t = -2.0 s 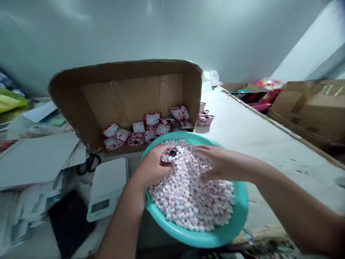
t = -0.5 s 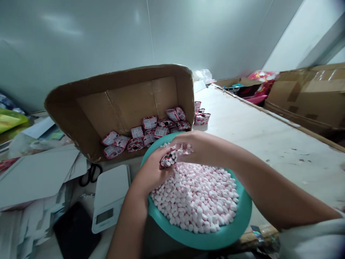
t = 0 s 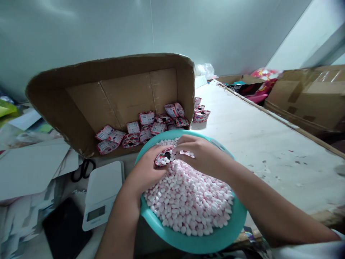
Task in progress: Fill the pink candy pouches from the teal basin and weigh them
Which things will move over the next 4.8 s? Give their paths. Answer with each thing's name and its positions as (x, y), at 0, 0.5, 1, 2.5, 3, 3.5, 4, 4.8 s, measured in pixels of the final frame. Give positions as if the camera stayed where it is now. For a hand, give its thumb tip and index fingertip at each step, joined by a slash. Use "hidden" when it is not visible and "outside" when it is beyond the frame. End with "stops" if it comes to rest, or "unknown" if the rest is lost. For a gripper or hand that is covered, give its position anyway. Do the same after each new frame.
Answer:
pink candy pouch: (163, 158) (163, 159) (164, 159) (164, 160) (166, 160) (107, 156) (101, 177) (102, 175)
left hand: (169, 164)/(174, 147) (170, 164)/(173, 147) (168, 164)/(174, 148) (171, 163)/(172, 149) (172, 164)/(174, 149) (123, 158)/(117, 142) (106, 174)/(96, 161) outside/(34, 191)
right hand: (178, 154)/(172, 155) (172, 155)/(168, 159) (177, 153)/(167, 158) (174, 154)/(169, 159) (173, 151)/(172, 151) (168, 168)/(160, 149) (178, 188)/(155, 169) (148, 197)/(150, 190)

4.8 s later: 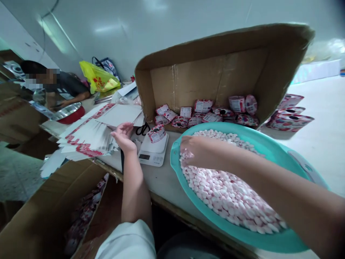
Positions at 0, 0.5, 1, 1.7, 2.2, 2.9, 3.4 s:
left hand: (110, 133)/(127, 124) (106, 130)/(120, 125) (164, 139)/(166, 137) (200, 139)/(192, 137) (200, 138)/(195, 131) (194, 128)/(188, 124) (178, 125)/(172, 119)
right hand: (185, 161)/(188, 158) (193, 162)/(189, 164) unknown

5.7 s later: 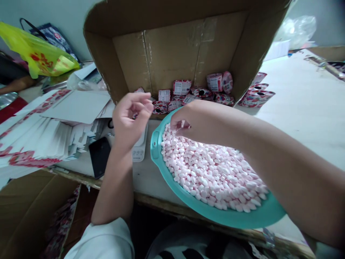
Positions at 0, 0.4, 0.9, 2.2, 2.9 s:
left hand: (152, 104)/(150, 98) (179, 125)/(178, 121) (180, 123)/(179, 117) (182, 122)/(174, 122) (130, 115)/(129, 113)
right hand: (183, 130)/(181, 134) (180, 125)/(182, 130) (180, 121)/(174, 122) (178, 123)/(171, 123) (181, 123)/(167, 119)

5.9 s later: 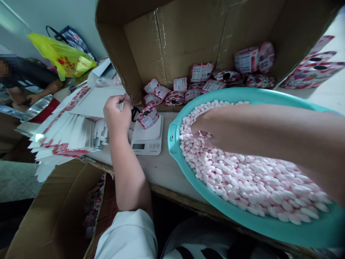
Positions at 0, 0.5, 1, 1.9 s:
left hand: (127, 99)/(129, 100) (131, 95)/(133, 100) (201, 114)/(195, 108) (198, 117)/(197, 114)

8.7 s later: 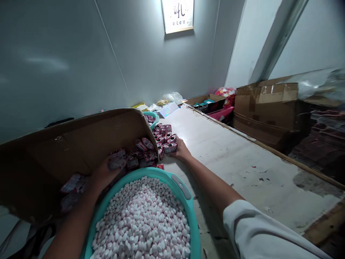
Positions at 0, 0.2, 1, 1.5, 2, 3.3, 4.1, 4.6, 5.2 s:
pink candy pouch: (118, 160) (85, 189) (111, 228) (103, 222) (118, 217) (114, 218) (114, 220) (114, 219) (117, 217)
left hand: (116, 166)/(106, 156) (87, 194)/(74, 176) outside/(96, 216) (111, 225)/(107, 206) (121, 227)/(121, 210) stops
right hand: (169, 155)/(174, 135) (176, 148)/(180, 138) (119, 236)/(117, 219) outside/(129, 214) (150, 236)/(142, 214) outside/(139, 209) (129, 224)/(125, 212) (121, 236)/(116, 211) (155, 245)/(150, 222)

